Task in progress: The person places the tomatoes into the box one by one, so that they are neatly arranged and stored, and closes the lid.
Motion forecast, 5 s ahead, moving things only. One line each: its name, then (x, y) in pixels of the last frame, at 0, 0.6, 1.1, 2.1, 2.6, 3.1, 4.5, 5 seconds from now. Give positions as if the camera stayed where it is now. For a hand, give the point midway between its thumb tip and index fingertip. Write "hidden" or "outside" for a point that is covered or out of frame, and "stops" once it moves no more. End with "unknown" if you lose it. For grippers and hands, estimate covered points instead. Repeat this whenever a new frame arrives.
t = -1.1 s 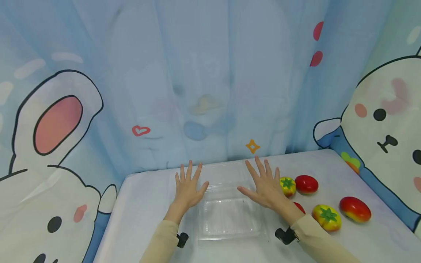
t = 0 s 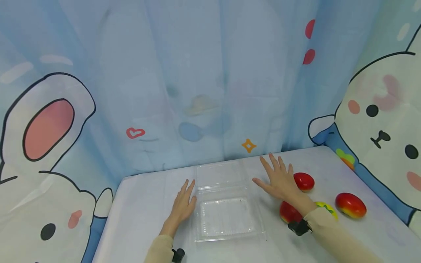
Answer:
small red tomato: (304, 181) (304, 181) (301, 182) (284, 169) (248, 174) (224, 189) (210, 203) (211, 203)
right hand: (268, 167) (307, 158) (307, 171) (290, 161) (256, 167) (231, 182) (223, 192) (270, 158)

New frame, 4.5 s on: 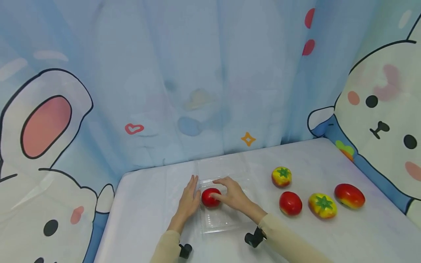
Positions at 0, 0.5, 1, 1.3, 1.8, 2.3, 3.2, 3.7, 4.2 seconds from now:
small yellow-red tomato with green stem: (282, 177) (282, 177) (282, 177) (280, 179) (274, 169) (256, 170) (233, 198) stops
right hand: (224, 186) (270, 152) (287, 164) (288, 165) (281, 156) (264, 157) (240, 184) (241, 185) (255, 169)

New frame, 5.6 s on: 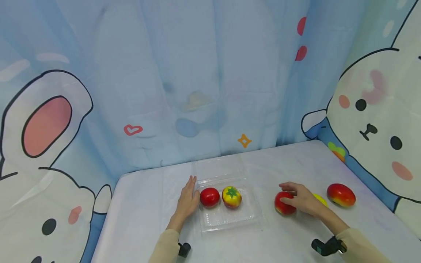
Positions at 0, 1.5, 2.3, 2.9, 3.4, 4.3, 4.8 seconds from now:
round red tomato: (285, 203) (247, 185) (212, 208) (210, 213) stops
right hand: (289, 192) (255, 176) (220, 199) (218, 204) (220, 207) (246, 181) (315, 183)

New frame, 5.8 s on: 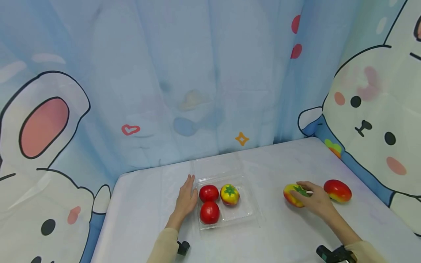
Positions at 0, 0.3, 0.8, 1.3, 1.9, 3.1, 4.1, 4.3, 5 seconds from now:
large yellow tomato with green stem: (296, 195) (271, 191) (245, 194) (235, 204) (234, 208) stops
oblong red-orange tomato: (337, 191) (337, 191) (337, 191) (337, 191) (337, 191) (336, 191) (302, 185) (285, 183) (247, 190)
right hand: (302, 185) (278, 181) (252, 185) (242, 195) (240, 201) (347, 180) (311, 176) (293, 174) (256, 182)

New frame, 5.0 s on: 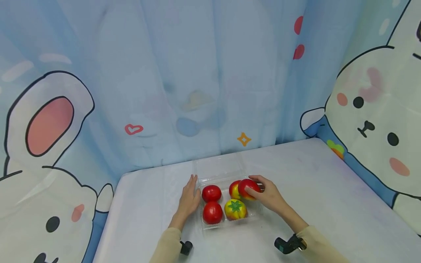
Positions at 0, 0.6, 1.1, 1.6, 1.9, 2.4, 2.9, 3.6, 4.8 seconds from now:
left hand: (210, 180) (210, 180) (210, 179) (206, 173) (204, 171) (204, 169) (202, 167) (201, 172) (205, 188)
right hand: (258, 182) (253, 188) (257, 179) (263, 179) (265, 180) (265, 183) (265, 183) (268, 180) (277, 182)

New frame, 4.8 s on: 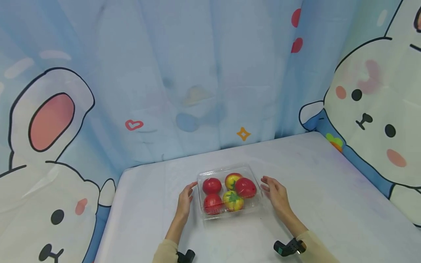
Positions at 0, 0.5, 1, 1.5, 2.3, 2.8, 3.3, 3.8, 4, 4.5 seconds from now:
left hand: (205, 182) (206, 183) (206, 184) (208, 184) (207, 195) (209, 196) (210, 201) stops
right hand: (276, 175) (273, 184) (274, 195) stops

